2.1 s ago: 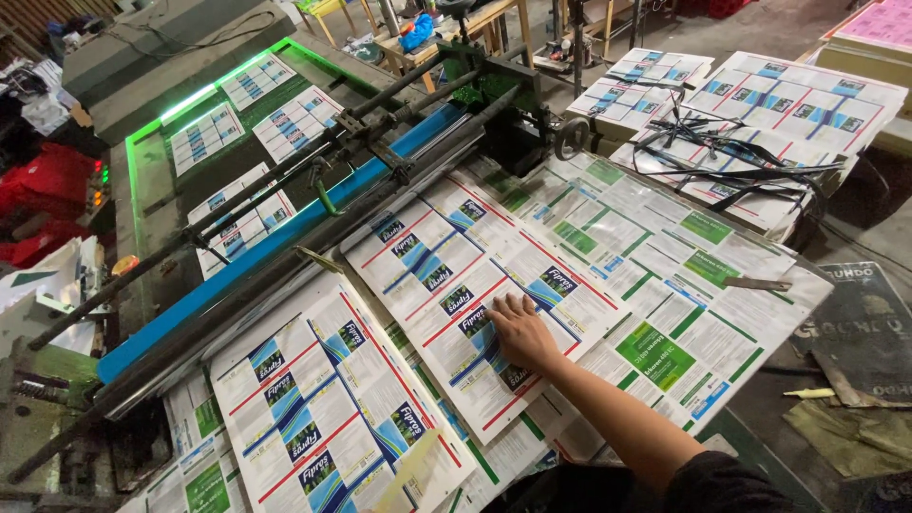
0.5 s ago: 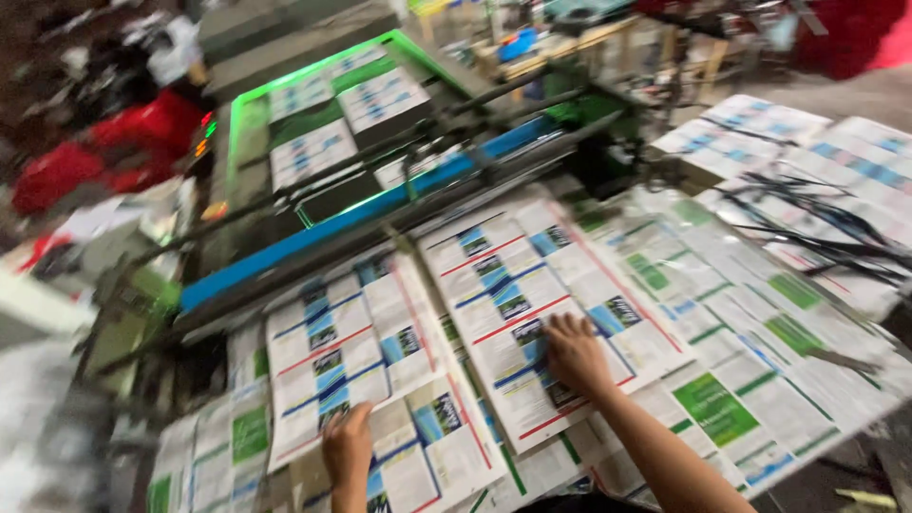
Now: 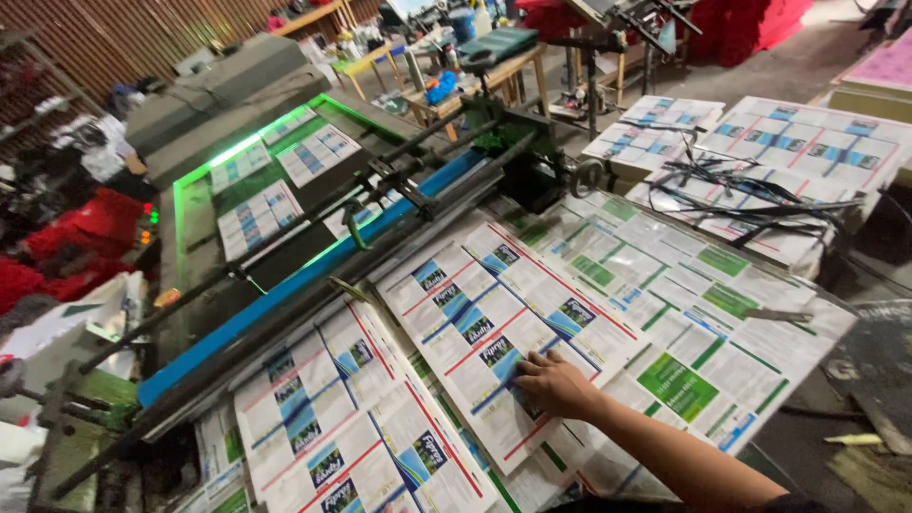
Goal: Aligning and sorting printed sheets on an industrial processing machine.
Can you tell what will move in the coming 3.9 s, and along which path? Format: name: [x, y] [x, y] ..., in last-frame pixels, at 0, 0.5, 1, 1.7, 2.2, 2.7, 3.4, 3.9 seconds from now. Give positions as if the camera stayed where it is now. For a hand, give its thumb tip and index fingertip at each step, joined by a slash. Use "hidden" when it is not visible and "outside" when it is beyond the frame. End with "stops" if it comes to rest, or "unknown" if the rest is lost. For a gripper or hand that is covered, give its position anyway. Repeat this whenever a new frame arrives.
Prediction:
printed Fipros sheet: [502, 328] [491, 333] [460, 317] [454, 314] [441, 301] [432, 289] [394, 274] [394, 274]
printed Fipros sheet: [378, 467] [378, 467] [378, 467] [378, 467] [378, 467] [378, 467] [291, 445] [294, 415]
right hand: [528, 398]/[516, 380] [559, 433]/[538, 408] [544, 377]/[534, 377] [541, 390]/[524, 388] [515, 369]/[498, 363] [505, 355]/[487, 342] [499, 353]/[490, 347] [499, 354]/[491, 349]

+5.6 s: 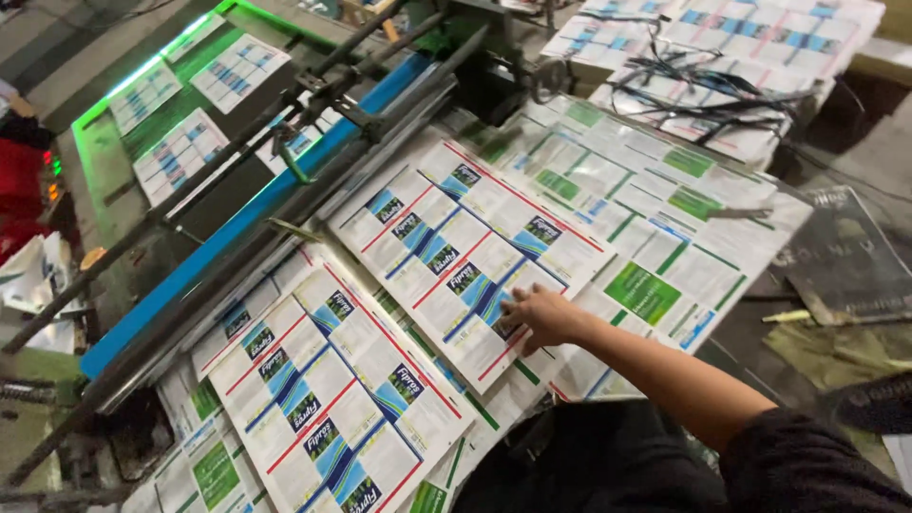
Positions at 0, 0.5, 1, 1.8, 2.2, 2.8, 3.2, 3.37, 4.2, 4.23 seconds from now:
printed Fipros sheet: [467, 256] [477, 241] [444, 231] [357, 270] [371, 251] [361, 212] [361, 212] [361, 212] hidden hidden
printed Fipros sheet: [331, 399] [331, 399] [331, 399] [331, 399] [331, 399] [299, 391] [317, 386] [322, 379] [292, 356] [292, 353]
right hand: [531, 360]/[499, 327] [523, 359]/[498, 325] [530, 309]/[509, 323] [498, 316]/[476, 315] [480, 296]/[451, 296] [469, 284]/[464, 269] [469, 284]/[460, 268] [480, 287]/[472, 271] [473, 282]/[470, 274] [473, 282]/[471, 275]

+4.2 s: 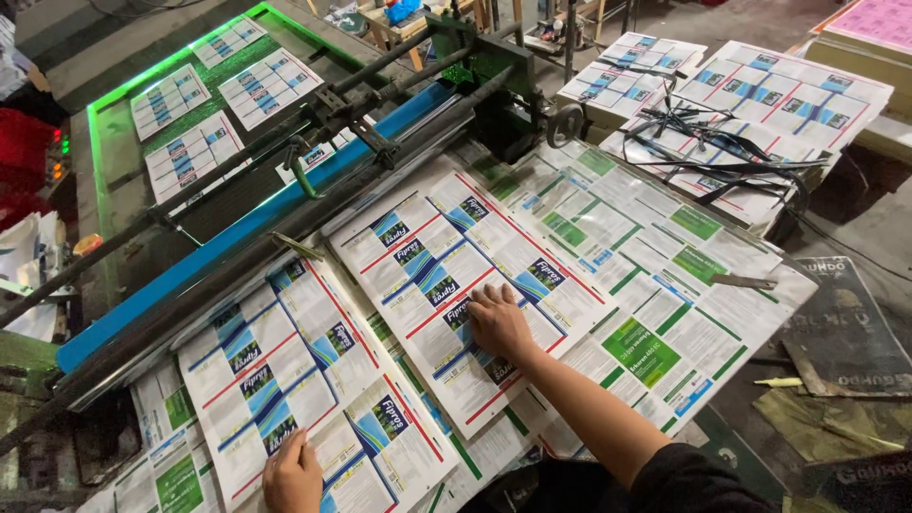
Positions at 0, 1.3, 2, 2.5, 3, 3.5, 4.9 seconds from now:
printed Fipros sheet: [278, 361] [232, 313] hidden hidden hidden hidden hidden
printed Fipros sheet: [470, 292] [450, 286] [437, 287] [430, 256] [420, 240] [396, 228] hidden
printed Fipros sheet: [373, 446] [373, 446] [373, 446] [373, 446] [373, 446] [275, 410] [253, 353]
left hand: [306, 441]/[303, 433] outside/[351, 494] outside outside/[359, 508] outside/[358, 511] [293, 512]/[298, 496] [320, 453]/[322, 434]
right hand: [469, 312]/[468, 305] [511, 370]/[501, 361] [514, 369]/[492, 367] [485, 335]/[465, 330] [485, 324]/[464, 306] [473, 319]/[467, 309] [473, 333]/[462, 322]

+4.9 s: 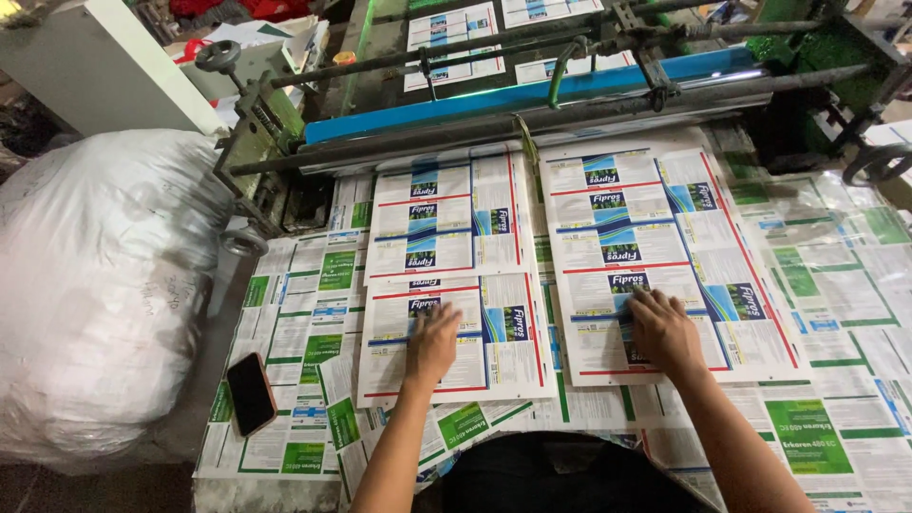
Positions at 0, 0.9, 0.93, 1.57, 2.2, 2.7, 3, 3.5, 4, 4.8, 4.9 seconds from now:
printed Fipros sheet: [445, 217] [443, 175] [443, 175] hidden hidden hidden hidden hidden hidden hidden hidden
printed Fipros sheet: [663, 264] [646, 252] [647, 251] [643, 234] [642, 201] [643, 179] [603, 149] [603, 149] [603, 149] hidden hidden
printed Fipros sheet: [453, 335] [453, 335] [453, 335] [453, 335] [453, 335] [453, 335] [462, 261] [452, 253] [442, 223] [446, 183] [446, 183]
left hand: [452, 324]/[459, 311] [465, 399]/[455, 372] [464, 398]/[455, 372] [453, 385]/[450, 385] [457, 388]/[452, 387] [456, 388]/[450, 390] [442, 366]/[438, 367] [433, 367]/[446, 359] [427, 311]/[442, 306] [462, 400]/[452, 371] [462, 400]/[452, 372]
right hand: [638, 313]/[631, 296] [655, 378]/[647, 357] [656, 373]/[648, 357] [668, 377]/[642, 362] [652, 322]/[629, 305] [643, 300]/[623, 273] [638, 299]/[624, 279] [629, 291]/[626, 276] [631, 293]/[627, 278] [635, 387]/[632, 354] [636, 385]/[632, 355]

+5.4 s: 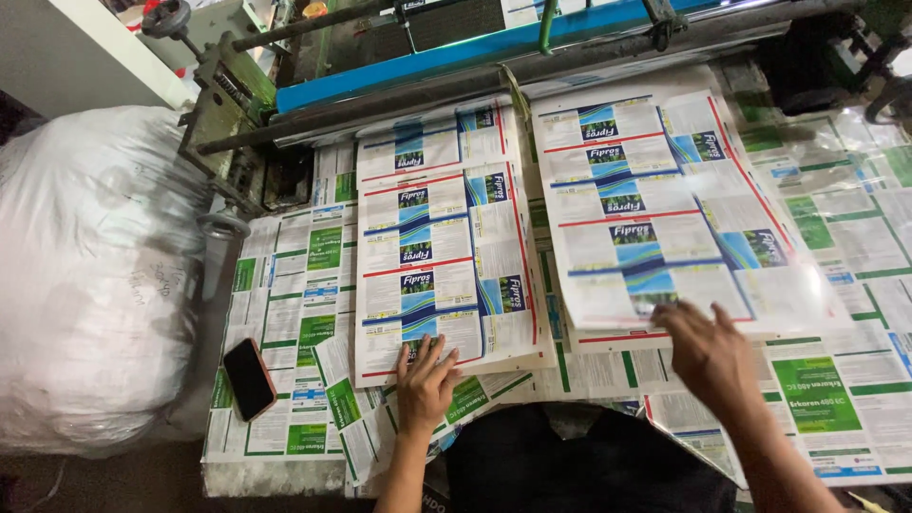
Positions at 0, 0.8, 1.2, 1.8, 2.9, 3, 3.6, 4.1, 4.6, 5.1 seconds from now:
printed Fipros sheet: [673, 211] [664, 188] [659, 180] [653, 151] [625, 103] [625, 103] hidden hidden hidden hidden
printed Fipros sheet: [445, 271] [445, 271] [445, 271] [456, 269] [442, 229] [440, 218] [460, 189] [447, 157] [447, 157] hidden
printed Fipros sheet: hidden [670, 230] [670, 230] [670, 230] [670, 230] [670, 230] [670, 230] [670, 230] [675, 201] [663, 202]
left hand: [461, 368]/[455, 351] [454, 362]/[451, 361] [452, 363]/[450, 363] [453, 363]/[450, 363] [431, 327]/[444, 318] [431, 317]/[444, 309] [448, 292]/[453, 274] [474, 379]/[470, 347] [465, 367]/[465, 354] [464, 365]/[464, 358]
right hand: [684, 325]/[658, 317] [665, 306]/[643, 294] [660, 295]/[636, 278] [647, 260]/[629, 238] [640, 256]/[629, 240] [641, 255]/[632, 240] [634, 265]/[632, 243] [662, 355]/[651, 318] [696, 311]/[679, 307] [678, 318]/[651, 305]

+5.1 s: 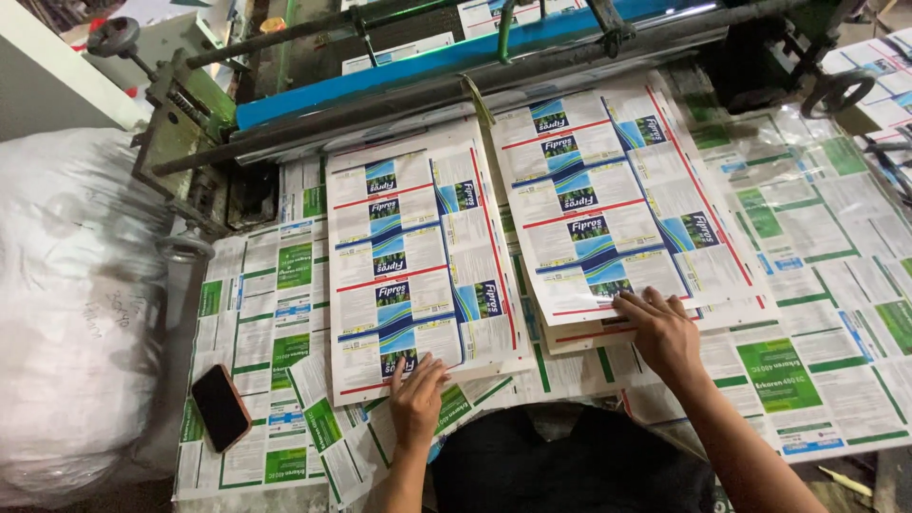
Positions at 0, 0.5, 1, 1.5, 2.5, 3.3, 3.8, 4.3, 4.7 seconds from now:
printed Fipros sheet: [620, 202] [616, 178] [605, 153] [594, 134] hidden hidden hidden hidden hidden
printed Fipros sheet: [420, 271] [420, 271] [420, 273] [411, 253] [411, 227] [393, 181] [393, 181] [393, 181] hidden
printed Fipros sheet: [627, 331] [627, 331] [627, 331] [627, 331] [627, 331] [627, 331] [620, 227] [621, 222] [627, 205]
left hand: [442, 374]/[441, 367] [444, 373]/[442, 368] [442, 374]/[440, 371] [411, 332]/[412, 330] [413, 317]/[427, 311] [443, 348]/[435, 330] [452, 381]/[440, 357] [438, 373]/[434, 368] [440, 372]/[435, 371]
right hand: [642, 311]/[617, 300] [622, 276]/[603, 261] [619, 271]/[605, 247] [617, 267]/[608, 253] [618, 264]/[613, 255] [603, 349]/[608, 283] [626, 327]/[617, 320] [640, 343]/[613, 329] [626, 316]/[604, 303]

